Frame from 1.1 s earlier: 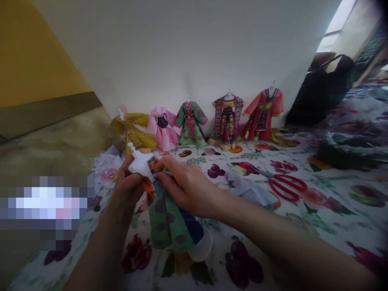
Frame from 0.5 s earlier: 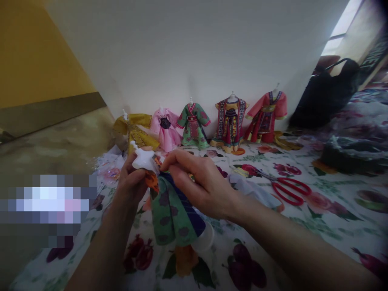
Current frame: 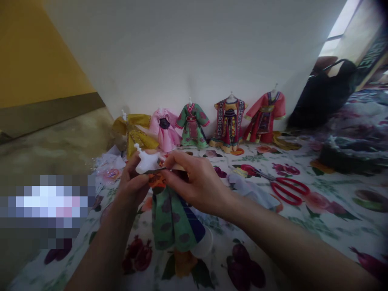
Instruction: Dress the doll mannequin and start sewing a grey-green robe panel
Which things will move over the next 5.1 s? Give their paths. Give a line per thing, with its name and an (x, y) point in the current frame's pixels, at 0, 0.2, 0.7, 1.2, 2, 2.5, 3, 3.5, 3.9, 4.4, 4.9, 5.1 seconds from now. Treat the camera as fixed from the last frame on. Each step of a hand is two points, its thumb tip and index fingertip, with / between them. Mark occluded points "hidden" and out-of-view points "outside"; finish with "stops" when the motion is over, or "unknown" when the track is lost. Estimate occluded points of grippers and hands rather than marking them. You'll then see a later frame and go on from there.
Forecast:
white doll mannequin with green and navy skirt: (169, 206) (170, 207) (167, 207) (167, 207) (164, 205) (167, 208) (169, 212) (169, 213) (168, 210) (169, 203) (171, 190) (174, 179)
left hand: (150, 175)/(152, 152) (150, 178)/(154, 154) (147, 176)/(150, 152) (147, 176)/(148, 153) (148, 175)/(149, 151) (149, 180)/(156, 154) (148, 184)/(156, 156) (150, 180)/(157, 157) (155, 179)/(160, 155) (161, 176)/(155, 151) (165, 164)/(150, 146) (171, 156)/(156, 139)
right hand: (166, 172)/(166, 175) (165, 171)/(169, 173) (175, 156)/(177, 167) (163, 174)/(162, 171) (150, 191)/(157, 179) (160, 171)/(164, 173) (160, 169)/(173, 167) (159, 170)/(173, 166) (162, 167)/(174, 164) (162, 162)/(174, 164) (167, 160)/(170, 162) (175, 154)/(178, 156)

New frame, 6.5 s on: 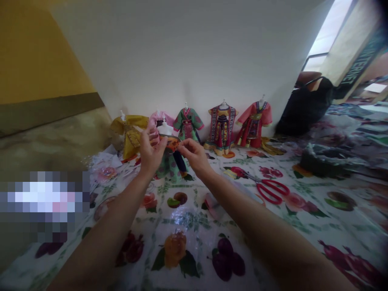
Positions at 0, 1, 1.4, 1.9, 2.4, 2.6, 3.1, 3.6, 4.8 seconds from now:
small pale pink fabric piece: hidden (165, 175) (154, 176) (157, 186) (161, 195) (167, 203) (169, 208) (169, 211) (165, 213)
left hand: (166, 139)/(155, 129) (157, 164)/(153, 163) (146, 168)/(144, 160) (151, 180)/(151, 171) unknown
right hand: (178, 146)/(180, 148) (163, 158)/(163, 168) (156, 186)/(155, 185) (165, 195)/(164, 189) (172, 194)/(169, 189) (178, 194)/(173, 190) (179, 193)/(174, 191) (176, 190)/(170, 190) (174, 241)/(174, 247)

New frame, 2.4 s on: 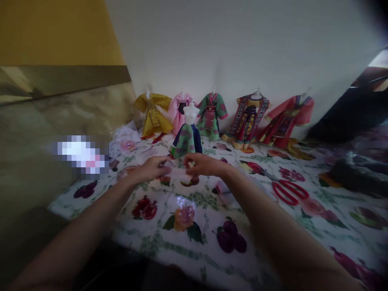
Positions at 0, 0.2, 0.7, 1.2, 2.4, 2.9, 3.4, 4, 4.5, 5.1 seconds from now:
small pale pink fabric piece: (178, 171) (181, 180) (182, 184) (182, 187) (179, 187) (183, 185) (181, 189) stops
roll of white tape: (127, 173) (127, 173) (127, 173) (127, 173) (127, 173) (127, 173) (127, 173) (139, 176) (152, 180) (188, 176)
right hand: (189, 172)/(187, 167) (193, 174)/(188, 170) (193, 174)/(189, 171) (191, 170)/(185, 169) (186, 210)/(186, 215) (181, 205)/(182, 204) (185, 203)/(191, 212) (197, 196)/(201, 200) (193, 190)/(194, 189) (199, 172)/(195, 170)

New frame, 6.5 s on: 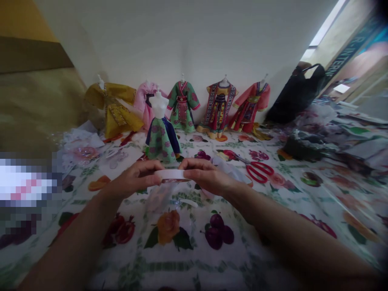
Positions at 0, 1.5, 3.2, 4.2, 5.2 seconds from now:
roll of white tape: (172, 175) (167, 173) hidden (95, 188) (95, 188)
left hand: (160, 178)/(163, 179) (171, 184)/(166, 184) (112, 199)/(106, 202) (141, 178)/(140, 181) (162, 189)/(162, 188)
right hand: (183, 174)/(181, 175) (184, 161)/(186, 165) (174, 174)/(179, 181) (179, 169)/(183, 176) (174, 177)/(176, 178)

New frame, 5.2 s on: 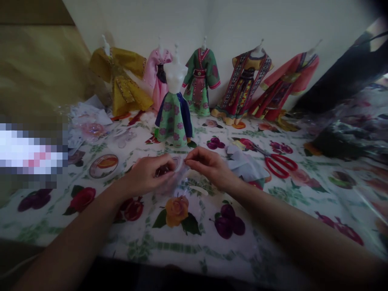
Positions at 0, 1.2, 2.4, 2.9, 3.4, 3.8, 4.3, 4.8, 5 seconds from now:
small pale pink fabric piece: (172, 179) (172, 179) (172, 179) (172, 179) (172, 179) (172, 179) (172, 179) (160, 188) (155, 192)
short strip of white tape: (181, 162) (181, 166) (168, 161) (162, 188) (163, 188) (162, 191) (158, 188) (149, 182) (149, 179)
red-handled scissors: (274, 161) (274, 161) (274, 159) (282, 157) (292, 154) (278, 151) (208, 213) stops
left hand: (173, 174)/(173, 172) (172, 172)/(181, 163) (161, 171)/(165, 164) (153, 190)/(160, 190) (154, 190)/(162, 188) (154, 191)/(162, 190) (148, 188)/(157, 186) (133, 183)/(142, 178) (131, 183)/(143, 178)
right hand: (187, 162)/(189, 163) (190, 160)/(194, 162) (272, 161)/(275, 155) unknown

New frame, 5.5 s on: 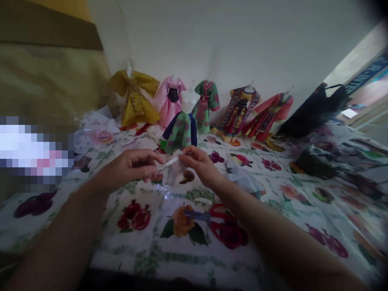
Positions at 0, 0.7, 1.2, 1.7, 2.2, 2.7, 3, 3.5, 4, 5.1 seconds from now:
small pale pink fabric piece: (176, 171) (178, 174) (181, 171) (182, 173) (180, 175) (179, 176) (179, 176) (178, 176) (177, 176) (173, 178)
short strip of white tape: (170, 162) (173, 165) (176, 165) (178, 167) (176, 162) stops
left hand: (158, 170)/(164, 164) (170, 165)/(166, 165) (172, 167)/(167, 169) (174, 169)/(169, 172) (172, 165)/(169, 168) (171, 165)/(169, 167) (170, 164)/(168, 167) stops
right hand: (179, 157)/(183, 158) (180, 160)/(179, 163) (182, 157)/(181, 160) (181, 159)/(179, 162) (179, 162)/(175, 167) stops

